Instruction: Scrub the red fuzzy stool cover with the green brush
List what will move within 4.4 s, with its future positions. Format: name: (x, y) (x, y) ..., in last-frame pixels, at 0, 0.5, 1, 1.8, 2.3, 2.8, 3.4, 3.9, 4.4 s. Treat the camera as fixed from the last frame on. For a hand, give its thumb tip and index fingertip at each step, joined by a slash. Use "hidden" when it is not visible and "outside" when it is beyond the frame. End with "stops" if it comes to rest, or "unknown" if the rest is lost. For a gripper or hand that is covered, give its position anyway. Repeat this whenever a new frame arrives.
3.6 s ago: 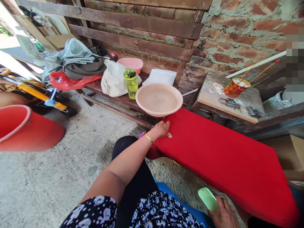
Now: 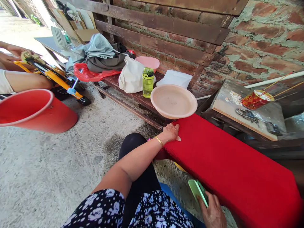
green scrub brush: (198, 192) (195, 189) (186, 188) (184, 176) (190, 184) (205, 197) (205, 195) (213, 205) hidden
right hand: (200, 196)/(202, 192) (197, 190)/(199, 194) (190, 190)/(190, 189) (185, 177)/(187, 176) (191, 185)/(194, 183) (208, 201)/(209, 197) (209, 201)/(210, 196) (218, 210)/(217, 207) unknown

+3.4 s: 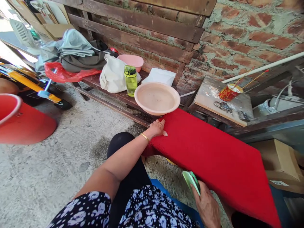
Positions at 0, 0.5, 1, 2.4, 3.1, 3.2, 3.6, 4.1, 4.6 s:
green scrub brush: (192, 182) (199, 190) hidden (217, 204) (231, 211) (232, 213) (230, 210) (222, 202) (218, 198)
right hand: (195, 186)/(196, 183) (202, 193)/(203, 191) unknown

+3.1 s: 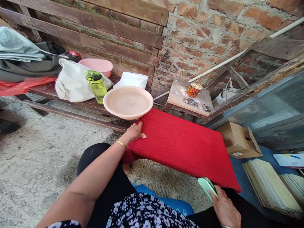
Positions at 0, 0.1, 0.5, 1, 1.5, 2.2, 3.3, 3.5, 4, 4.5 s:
green scrub brush: (208, 189) (209, 190) (207, 188) (200, 184) (196, 182) (185, 177) (174, 174) (181, 181) (185, 178) (182, 183)
right hand: (210, 190)/(210, 189) (211, 191)/(211, 190) (211, 191)/(209, 188) (203, 186)/(202, 183) (200, 184)/(200, 179) (189, 179)/(188, 175) (176, 175)/(176, 172) (180, 181)/(182, 177) (187, 178)/(187, 175) (178, 181)/(178, 179)

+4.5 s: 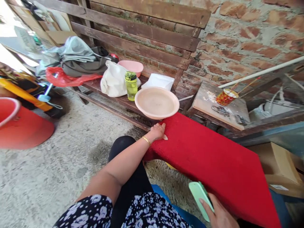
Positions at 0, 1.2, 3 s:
green scrub brush: (201, 199) (191, 190) (180, 149)
left hand: (167, 140)/(163, 127) (168, 140)/(163, 127) (160, 133)/(159, 129)
right hand: (197, 194)/(196, 192) (192, 187)/(194, 189) (178, 154)/(179, 145)

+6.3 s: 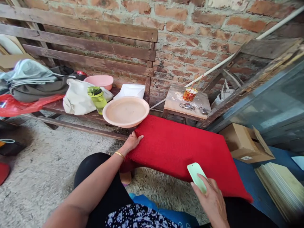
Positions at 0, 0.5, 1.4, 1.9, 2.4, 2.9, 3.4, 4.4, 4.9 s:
green scrub brush: (198, 177) (206, 181) (180, 163) (232, 179) (199, 167) (197, 159) (203, 159) (206, 158) (185, 156)
left hand: (141, 136)/(135, 136) (141, 135)/(135, 134) (135, 140)/(140, 134) (140, 136)/(136, 131) (140, 134)/(134, 133) (141, 134)/(134, 132) unknown
right hand: (192, 182)/(195, 174) (203, 187)/(204, 179) (183, 175)/(180, 164) (231, 184)/(231, 177) (203, 178)/(199, 168) (199, 166)/(198, 159) (201, 165)/(203, 160) (205, 162)/(206, 157) (185, 163)/(186, 156)

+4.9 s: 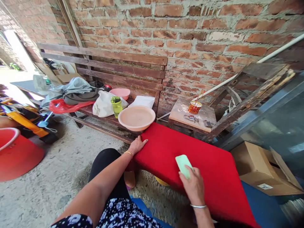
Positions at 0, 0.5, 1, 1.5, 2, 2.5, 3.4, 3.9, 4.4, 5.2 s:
green scrub brush: (184, 166) (213, 176) (170, 164) (219, 177) (194, 182) (211, 197) (244, 213) (223, 199) (206, 180) (185, 159)
right hand: (183, 172)/(186, 166) (208, 177)/(213, 176) (170, 171)/(171, 164) (213, 178)/(219, 178) (193, 188)/(196, 182) (209, 203)/(212, 198) (234, 210)/(241, 211) (219, 201)/(224, 198) unknown

